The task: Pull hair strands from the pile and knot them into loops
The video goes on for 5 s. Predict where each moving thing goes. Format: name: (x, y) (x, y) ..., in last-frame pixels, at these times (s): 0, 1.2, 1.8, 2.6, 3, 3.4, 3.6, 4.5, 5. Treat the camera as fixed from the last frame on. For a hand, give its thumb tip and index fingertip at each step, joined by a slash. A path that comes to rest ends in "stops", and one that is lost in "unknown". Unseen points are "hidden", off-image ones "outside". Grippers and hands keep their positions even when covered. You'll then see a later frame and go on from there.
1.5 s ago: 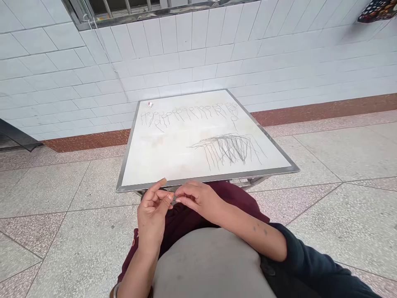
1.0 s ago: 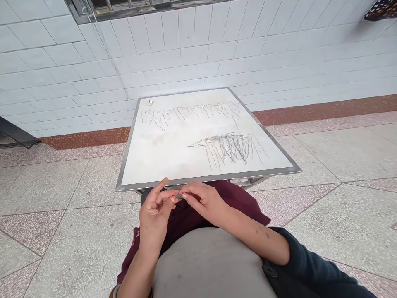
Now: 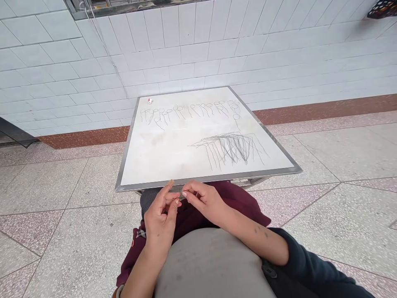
thin wiry strand: (182, 195) (184, 197) (190, 192) (192, 204) (196, 199) (201, 202) (202, 202) (208, 210) (206, 200)
left hand: (178, 199)/(171, 182) (178, 202)/(175, 184) (154, 202)/(147, 185) (184, 208)/(178, 192) (185, 202)/(180, 186) (195, 197)/(191, 182) (197, 197)/(193, 182) (204, 205)/(200, 191) (203, 196)/(197, 184)
right hand: (185, 194)/(185, 198) (191, 192)/(188, 197) (206, 180)/(205, 183) (198, 202)/(195, 201) (202, 201)/(200, 202) (203, 201)/(201, 203) (205, 202)/(203, 206) (208, 209)/(210, 212) (206, 201)/(208, 205)

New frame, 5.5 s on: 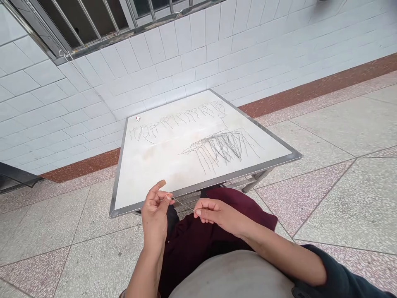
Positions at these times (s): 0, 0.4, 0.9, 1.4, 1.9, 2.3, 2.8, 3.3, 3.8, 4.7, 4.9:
thin wiry strand: (184, 205) (186, 199) (192, 196) (199, 164) (202, 163) hidden hidden hidden hidden hidden hidden
thin wiry strand: (222, 117) (222, 117) (222, 117) (222, 117) (222, 117) (222, 117) (225, 115) (221, 114) (168, 163) (178, 204) (187, 207)
left hand: (171, 193)/(164, 182) (155, 186)/(148, 177) (182, 181)/(177, 171) (162, 176)/(155, 168) (161, 176)/(155, 169) (163, 175)/(156, 168) (162, 176)/(156, 169) (162, 176)/(156, 169) (158, 179)/(153, 173) (182, 204)/(178, 183) (193, 211)/(191, 197)
right hand: (196, 211)/(198, 218) (211, 202)/(213, 209) (202, 203)/(201, 206) (202, 165)/(201, 167) (204, 156)/(204, 159) (223, 124)/(226, 123) (224, 123)/(228, 120) (222, 118)/(225, 115) (182, 172)/(181, 174) (185, 193)/(177, 182) (187, 197)/(180, 196)

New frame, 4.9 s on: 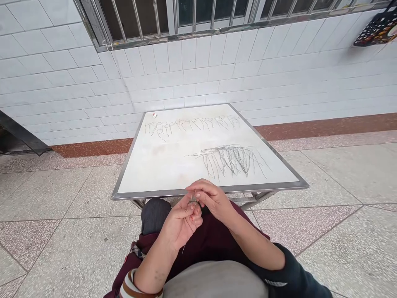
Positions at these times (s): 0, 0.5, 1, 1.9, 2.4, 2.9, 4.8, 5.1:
thin wiry strand: (193, 201) (196, 206) (202, 201) (214, 197) (216, 201) (230, 192) (199, 203) (199, 202)
left hand: (197, 207)/(197, 194) (193, 203)/(187, 186) (188, 200)/(181, 181) (199, 199)/(196, 182) (198, 205)/(195, 188) (183, 205)/(178, 189) (193, 204)/(188, 187) (193, 203)/(187, 187)
right hand: (194, 192)/(187, 190) (194, 190)/(193, 195) (193, 191)/(190, 196) (205, 190)/(200, 193) (205, 197)/(199, 200) (214, 185)/(209, 190) unknown

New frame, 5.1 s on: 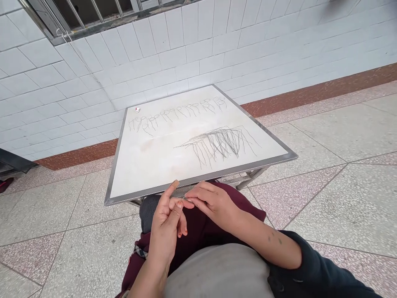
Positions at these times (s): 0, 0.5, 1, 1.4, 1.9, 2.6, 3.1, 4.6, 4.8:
thin wiry strand: (185, 199) (186, 202) (183, 201) (183, 204) (181, 211) (181, 200) (188, 201) (195, 187) (195, 184)
left hand: (181, 199)/(176, 182) (178, 199)/(173, 182) (177, 199)/(172, 183) (177, 199)/(174, 184) (158, 196)/(152, 181) (173, 195)/(167, 178) (173, 194)/(176, 181) (173, 187)/(172, 176) (172, 182)/(170, 172)
right hand: (193, 199)/(186, 199) (192, 201)/(187, 199) (189, 205)/(183, 204) (188, 206)/(186, 211) (195, 216)/(196, 224) (184, 201)/(180, 203) (189, 197)/(182, 197) (196, 186)/(192, 186) (198, 184)/(193, 184)

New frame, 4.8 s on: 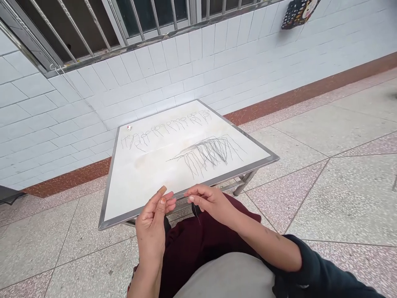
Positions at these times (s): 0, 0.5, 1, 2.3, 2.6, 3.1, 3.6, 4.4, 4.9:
thin wiry strand: (187, 197) (193, 194) (195, 198) (185, 197) (181, 201) (181, 204) (180, 202) (182, 199) (182, 196)
left hand: (164, 198)/(162, 187) (194, 206)/(200, 209) (198, 212)/(206, 218) (183, 198)/(176, 190) (175, 196)/(169, 192) (173, 198)/(167, 193) (172, 199)/(167, 193) (176, 200)/(169, 192) (172, 201)/(170, 194)
right hand: (189, 197)/(185, 197) (192, 190)/(190, 193) (191, 189)/(194, 195) (185, 198)/(186, 191) (182, 204)/(182, 198) (182, 206)/(184, 208) (182, 204)/(182, 206) (184, 199)/(181, 203) (184, 197)/(181, 199)

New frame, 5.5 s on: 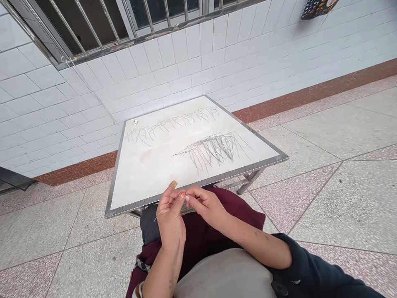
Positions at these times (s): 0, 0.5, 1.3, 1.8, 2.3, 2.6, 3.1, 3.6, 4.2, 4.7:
thin wiry strand: (185, 196) (178, 204) (192, 190) (205, 166) (207, 164) (195, 161) hidden hidden hidden hidden
thin looped strand: (146, 142) (146, 142) (146, 142) (146, 142) (146, 142) (146, 142) (146, 142) (146, 142) (144, 143) (146, 160)
left hand: (184, 193)/(173, 183) (167, 188)/(154, 178) (167, 176)/(168, 172) (177, 186)/(174, 181) (172, 185)/(171, 181) (144, 181)/(141, 175) (141, 181)/(136, 178) (141, 182)/(138, 180) (143, 185)/(140, 181) (139, 182)/(135, 178)
right hand: (186, 197)/(186, 202) (186, 212)/(187, 217) (192, 191)/(193, 195) (206, 168)/(207, 171) (211, 169)/(207, 168) (197, 175)/(193, 175) (197, 157)/(195, 157) (205, 143)/(203, 146) (150, 147)/(152, 146) (154, 167)/(154, 166)

